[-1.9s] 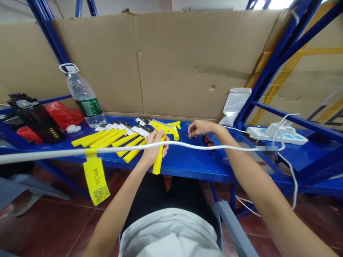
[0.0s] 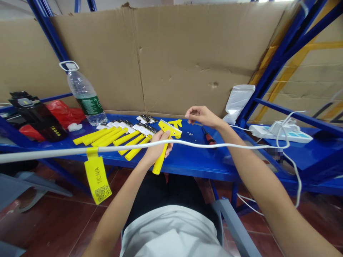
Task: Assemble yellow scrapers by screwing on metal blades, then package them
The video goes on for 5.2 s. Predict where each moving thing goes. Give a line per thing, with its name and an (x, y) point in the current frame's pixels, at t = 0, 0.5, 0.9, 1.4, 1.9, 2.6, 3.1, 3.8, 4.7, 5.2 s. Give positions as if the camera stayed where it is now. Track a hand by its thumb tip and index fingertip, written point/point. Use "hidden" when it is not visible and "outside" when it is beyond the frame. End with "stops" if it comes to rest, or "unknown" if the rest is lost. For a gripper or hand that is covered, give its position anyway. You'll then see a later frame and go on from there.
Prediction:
yellow scraper with metal blade: (165, 145) (166, 148) (166, 149) (166, 149) (166, 149) (165, 147) (171, 129) (162, 134) (151, 130) (153, 131)
left hand: (173, 130)/(168, 138) (176, 133)/(172, 142) (179, 135)/(174, 146) (178, 136)/(174, 146) (179, 136)/(174, 145) (176, 132)/(172, 137) (174, 141)/(180, 127) (168, 131)/(164, 121) (154, 126)/(151, 115) (156, 126)/(153, 115)
right hand: (183, 118)/(187, 118) (172, 130)/(173, 130) (168, 134)/(170, 133) (168, 134)/(171, 127) (169, 134)/(168, 131) (170, 130)/(172, 132) (172, 127)/(175, 128) (180, 124)/(183, 124) (195, 145)/(195, 139) (192, 137)/(191, 134)

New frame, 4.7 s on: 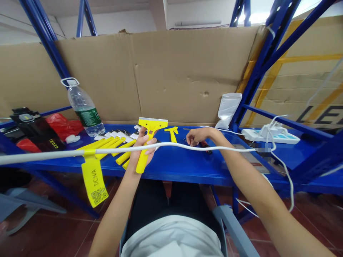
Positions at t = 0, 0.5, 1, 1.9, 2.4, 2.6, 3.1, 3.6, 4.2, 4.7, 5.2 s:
yellow scraper with metal blade: (148, 139) (150, 140) (151, 139) (154, 141) (153, 141) (153, 141) (154, 143) (156, 143) stops
left hand: (150, 135)/(147, 124) (152, 135)/(149, 125) (153, 135)/(149, 125) (157, 137)/(155, 127) (157, 137)/(154, 128) (158, 137)/(155, 127) (158, 136)/(156, 127) (159, 137)/(157, 128) (156, 135)/(153, 125) (156, 135)/(154, 125) (158, 136)/(156, 125)
right hand: (191, 151)/(190, 145) (188, 144)/(187, 141) (182, 129)/(180, 130) (168, 127)/(169, 127) (165, 134)/(167, 131) (165, 134)/(167, 132) (166, 133)/(168, 131) (166, 133)/(166, 129) (185, 133)/(186, 132) (186, 139)/(185, 139) (186, 140)/(186, 140)

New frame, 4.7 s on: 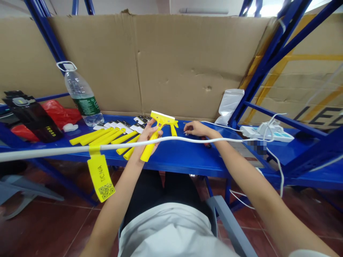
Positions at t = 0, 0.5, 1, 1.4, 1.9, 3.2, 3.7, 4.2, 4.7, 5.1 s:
yellow scraper with metal blade: (156, 133) (158, 133) (159, 135) (160, 135) (161, 138) (163, 140) stops
left hand: (158, 127)/(156, 116) (160, 128)/(158, 117) (162, 129)/(159, 119) (163, 129)/(160, 121) (168, 131)/(163, 123) (172, 134)/(168, 126) stops
right hand: (186, 132)/(185, 132) (186, 134)/(186, 134) (187, 120)/(187, 120) (187, 115)/(188, 115) (173, 123)/(174, 124) (170, 125)/(172, 125) stops

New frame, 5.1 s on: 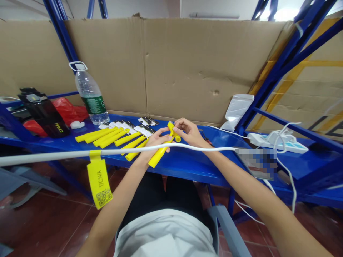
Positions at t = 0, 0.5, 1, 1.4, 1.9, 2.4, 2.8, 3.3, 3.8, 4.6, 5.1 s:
red and black screwdriver: (208, 141) (208, 141) (208, 141) (208, 141) (208, 141) (208, 141) (208, 141) (208, 141) (208, 141) (229, 126) (251, 128)
left hand: (174, 137)/(171, 129) (173, 136)/(172, 129) (174, 137)/(172, 129) (174, 137)/(172, 130) (175, 138)/(172, 130) (176, 139)/(173, 131) (177, 140)/(173, 133) (179, 142)/(173, 133) (168, 133)/(162, 125) stops
right hand: (174, 130)/(176, 129) (173, 130)/(176, 128) (173, 131)/(176, 127) (174, 130)/(175, 129) (173, 132)/(177, 128) (175, 132)/(177, 124) (176, 133)/(176, 126) (175, 134)/(177, 128) (199, 130)/(205, 125) (221, 130)/(221, 125) (247, 123)/(257, 126)

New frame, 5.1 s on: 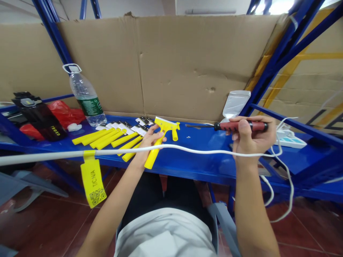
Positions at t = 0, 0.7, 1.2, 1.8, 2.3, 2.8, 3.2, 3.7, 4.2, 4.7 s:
yellow scraper with metal blade: (160, 139) (161, 141) (162, 141) (167, 144) stops
red and black screwdriver: (235, 126) (208, 129) (208, 129) (210, 130) (208, 128) (207, 128) (206, 129) stops
left hand: (164, 133)/(159, 126) (168, 135)/(162, 127) (168, 135)/(162, 128) (172, 138)/(166, 132) stops
right hand: (240, 120)/(251, 122) (213, 124)/(222, 125) (210, 125)/(220, 125) (201, 132)/(216, 123) (205, 131)/(220, 119) (202, 133)/(219, 119) (201, 135)/(217, 121) (199, 134)/(216, 123) (198, 133)/(215, 124) (197, 131)/(215, 120)

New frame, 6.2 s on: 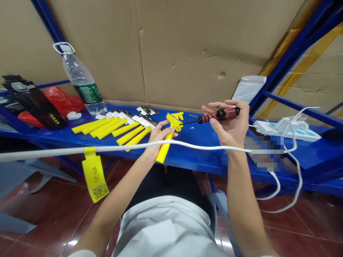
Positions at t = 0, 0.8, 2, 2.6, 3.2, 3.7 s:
right hand: (208, 121)/(225, 106) (204, 121)/(226, 103) (199, 126)/(228, 102) (200, 123)/(225, 107) (199, 124)/(224, 105) (199, 127)/(221, 106)

